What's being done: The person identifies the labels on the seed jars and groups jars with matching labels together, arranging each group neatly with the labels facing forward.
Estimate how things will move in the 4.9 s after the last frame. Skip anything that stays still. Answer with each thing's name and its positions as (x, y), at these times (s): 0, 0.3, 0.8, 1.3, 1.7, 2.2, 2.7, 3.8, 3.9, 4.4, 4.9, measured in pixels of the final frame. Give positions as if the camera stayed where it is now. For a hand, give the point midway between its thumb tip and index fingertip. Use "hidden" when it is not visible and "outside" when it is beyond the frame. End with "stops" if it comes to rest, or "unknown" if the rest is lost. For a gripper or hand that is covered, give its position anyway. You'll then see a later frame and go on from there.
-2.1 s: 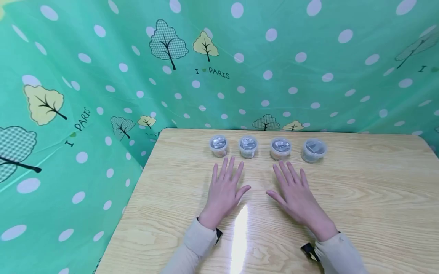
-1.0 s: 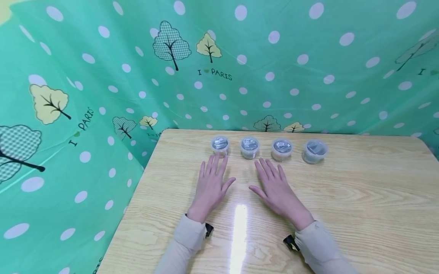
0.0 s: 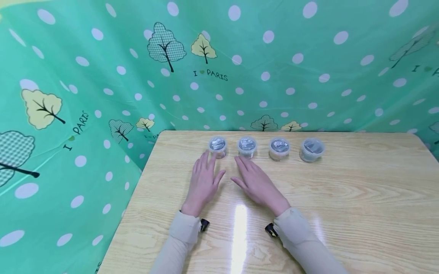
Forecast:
left hand: (217, 162) (215, 159) (210, 155) (208, 153) (207, 149) (207, 146) stops
right hand: (232, 168) (228, 166) (227, 160) (224, 157) (221, 153) (222, 151) (221, 147) stops

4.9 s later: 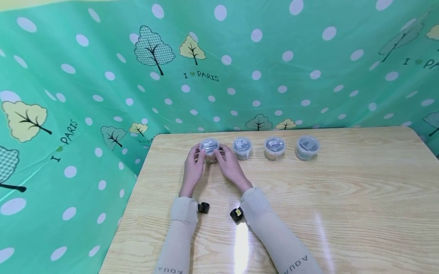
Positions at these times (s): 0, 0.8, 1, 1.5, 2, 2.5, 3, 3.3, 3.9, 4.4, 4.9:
clear seed jar with orange label: (209, 149) (208, 149) (209, 150) (211, 153) (219, 156) (230, 157) (238, 160) (245, 163) (249, 165) stops
left hand: (200, 146) (198, 147) (198, 149) (200, 151) (208, 153) (219, 154) (226, 156) (234, 159) (239, 162) stops
right hand: (213, 147) (212, 148) (213, 149) (216, 150) (224, 153) (235, 156) (245, 158) (252, 160) (257, 163) stops

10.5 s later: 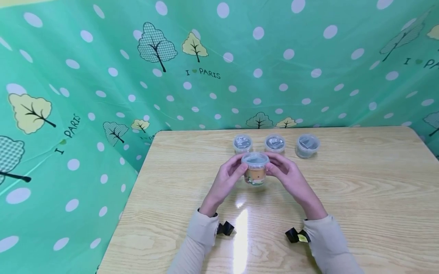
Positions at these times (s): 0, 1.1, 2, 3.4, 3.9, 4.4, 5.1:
clear seed jar with orange label: (255, 168) (256, 166) (254, 169) (252, 167) (251, 167) (247, 165) (240, 168)
left hand: (246, 160) (250, 161) (247, 159) (244, 159) (242, 159) (238, 158) (232, 161)
right hand: (263, 158) (263, 160) (261, 158) (261, 158) (259, 159) (254, 158) (246, 161)

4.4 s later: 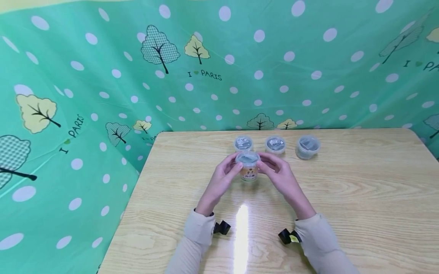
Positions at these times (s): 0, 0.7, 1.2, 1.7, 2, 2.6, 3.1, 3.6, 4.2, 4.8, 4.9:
clear seed jar with orange label: (248, 165) (241, 168) stops
left hand: (239, 158) (233, 161) (231, 163) (232, 165) (232, 166) (232, 166) (229, 158) (229, 151) (230, 147) stops
right hand: (255, 158) (247, 162) (244, 163) (244, 166) (244, 167) (245, 167) (249, 158) (250, 151) (249, 146) stops

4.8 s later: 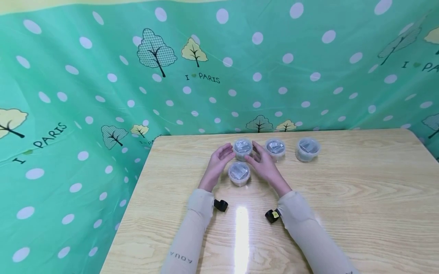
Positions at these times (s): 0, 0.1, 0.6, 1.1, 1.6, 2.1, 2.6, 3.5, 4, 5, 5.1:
clear seed jar with teal label: (242, 149) (242, 149) (241, 149) (241, 148) (240, 143) (240, 144) (242, 149) (251, 158) stops
left hand: (230, 149) (230, 149) (233, 148) (232, 146) (230, 142) (230, 142) (232, 146) (240, 154) (241, 156) stops
right hand: (247, 148) (247, 148) (247, 148) (245, 146) (245, 141) (245, 141) (247, 145) (256, 152) stops

